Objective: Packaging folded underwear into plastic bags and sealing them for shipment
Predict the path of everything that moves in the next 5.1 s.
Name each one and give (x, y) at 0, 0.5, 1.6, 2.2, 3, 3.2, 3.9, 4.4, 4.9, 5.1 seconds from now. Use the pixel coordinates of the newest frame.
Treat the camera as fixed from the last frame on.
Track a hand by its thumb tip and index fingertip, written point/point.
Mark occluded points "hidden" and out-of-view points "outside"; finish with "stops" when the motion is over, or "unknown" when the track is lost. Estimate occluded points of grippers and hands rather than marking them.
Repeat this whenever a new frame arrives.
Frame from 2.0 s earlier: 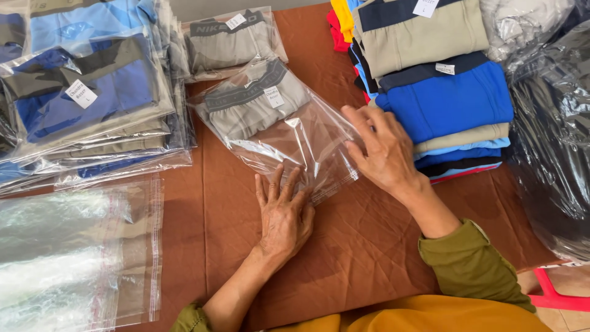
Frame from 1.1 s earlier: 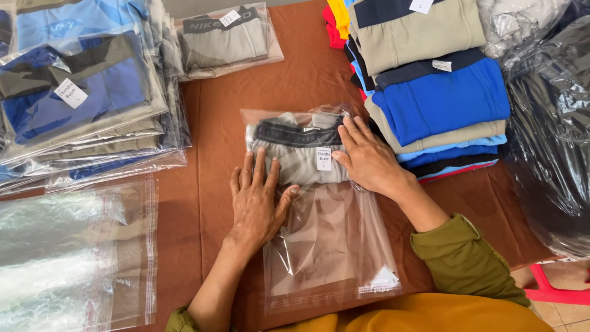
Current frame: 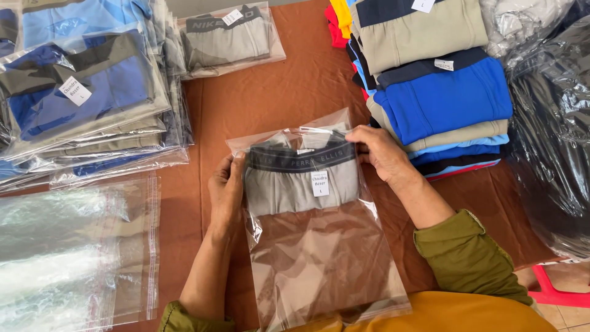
gray boxer briefs in clear plastic bag: (304, 192) (297, 200) (297, 169) (296, 160) (294, 157) stops
left hand: (241, 149)/(246, 147) (234, 152)/(232, 157) (262, 176)/(235, 160) (248, 178)/(242, 179) (241, 179)/(242, 179) (244, 185)/(245, 187) (234, 178)/(239, 180) (237, 179)/(241, 180) (239, 186)/(242, 184) (239, 186)/(241, 184)
right hand: (346, 134)/(345, 137) (342, 134)/(342, 141) (343, 139)/(346, 132) (344, 144)/(345, 147) (346, 154)/(350, 162) (347, 159)/(351, 165) stops

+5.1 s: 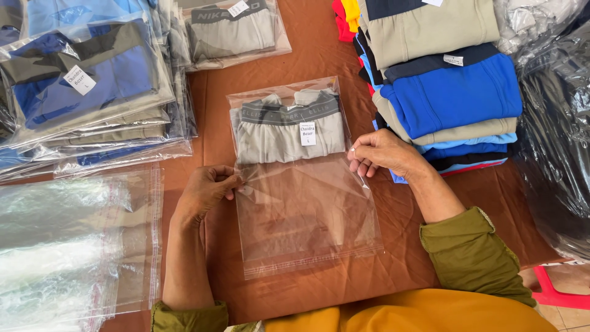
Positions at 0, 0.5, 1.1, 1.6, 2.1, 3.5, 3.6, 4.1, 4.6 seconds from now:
gray boxer briefs in clear plastic bag: (294, 148) (289, 142) (295, 148) (288, 132) (291, 143) (290, 145) (290, 144) stops
left hand: (241, 180)/(243, 177) (234, 167)/(233, 163) (212, 150)/(213, 148) (229, 160)/(226, 165) (237, 183)/(233, 195) (298, 184)/(265, 143) (298, 185)/(265, 143) (303, 186)/(279, 148) (303, 185)/(279, 149)
right hand: (354, 155)/(351, 160) (356, 143)/(350, 144) (384, 114)/(375, 116) (360, 136)/(358, 141) (348, 160)/(355, 164) (325, 138)/(327, 112) (327, 137)/(328, 111) (311, 166)/(306, 137) (309, 166)/(305, 138)

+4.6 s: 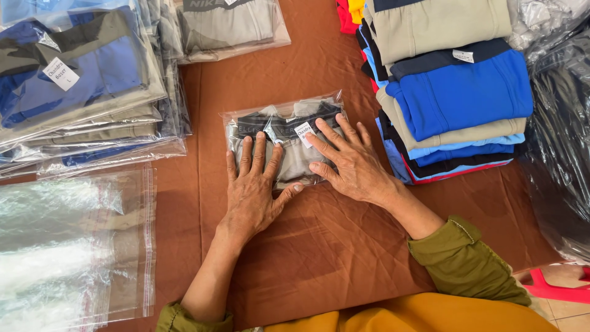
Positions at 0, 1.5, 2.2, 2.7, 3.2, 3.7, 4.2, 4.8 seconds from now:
gray boxer briefs in clear plastic bag: (287, 141) (287, 145) (287, 145) (287, 146) (286, 145) (285, 148) (287, 155) (297, 189)
left hand: (305, 187)/(279, 148) (305, 191)/(276, 147) (278, 169)/(254, 141) (274, 167)/(249, 136) (274, 168)/(248, 139) (272, 166)/(242, 133) (243, 153)/(224, 129) (287, 175)/(268, 143)
right hand: (311, 167)/(306, 137) (313, 170)/(307, 136) (321, 162)/(323, 126) (325, 156)/(328, 123) (324, 160)/(329, 126) (325, 159)/(329, 124) (329, 154)/(328, 126) (313, 172)/(309, 138)

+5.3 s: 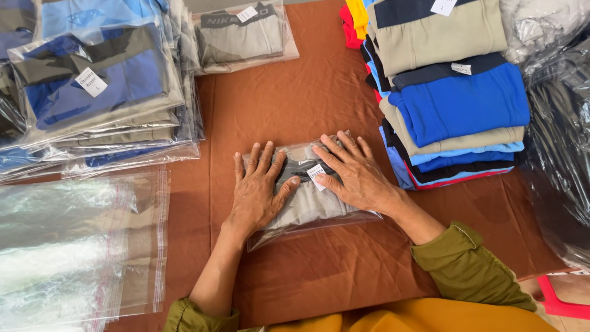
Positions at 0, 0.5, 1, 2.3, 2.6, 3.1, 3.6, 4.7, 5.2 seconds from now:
left hand: (300, 179)/(284, 154) (303, 181)/(284, 154) (303, 181)/(284, 155) (296, 182)/(276, 150) (293, 181)/(275, 150) (313, 199)/(296, 160) (293, 176)/(274, 140) (240, 161)/(231, 152) (230, 150)/(211, 139)
right hand: (317, 181)/(314, 149) (317, 180)/(314, 149) (316, 179)/(314, 149) (335, 166)/(337, 137) (336, 161)/(337, 135) (324, 183)/(323, 147) (358, 142)/(354, 126) (358, 146)/(356, 131) (360, 143)/(363, 120)

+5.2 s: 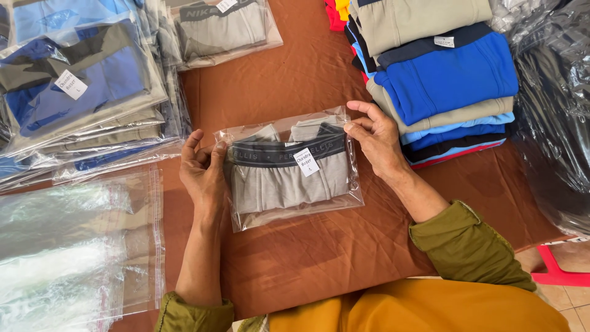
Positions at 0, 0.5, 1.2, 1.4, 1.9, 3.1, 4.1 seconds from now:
left hand: (219, 143)/(199, 133) (230, 147)/(208, 131) (284, 172)/(257, 139) (306, 189)/(278, 147) (307, 189)/(278, 144) (316, 196)/(288, 140) (290, 177)/(261, 141)
right hand: (348, 126)/(350, 102) (348, 124)/(344, 107) (348, 133)/(333, 117) (348, 141)/(329, 123) (332, 140)/(325, 118) (308, 179)/(300, 139) (314, 195)/(308, 143)

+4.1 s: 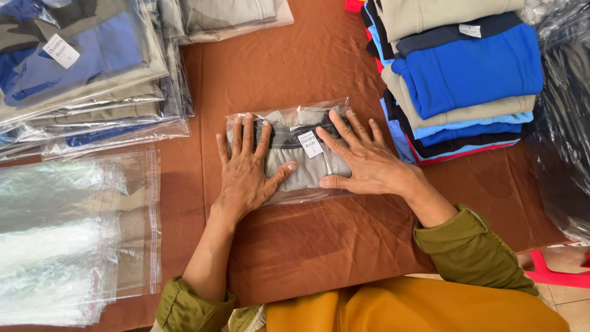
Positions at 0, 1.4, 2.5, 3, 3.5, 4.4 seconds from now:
gray boxer briefs in clear plastic bag: (293, 153) (287, 117) (287, 112) (284, 109) (290, 102) (294, 95)
left hand: (297, 166)/(267, 125) (240, 146)/(221, 139) (243, 140)/(230, 129) (228, 133)/(208, 122) (232, 125)/(225, 121) (285, 123)/(281, 123)
right hand: (321, 186)/(317, 131) (345, 132)/(357, 110) (351, 123)/(359, 101) (345, 129)/(340, 114) (349, 131)/(344, 111) (364, 112)/(342, 110)

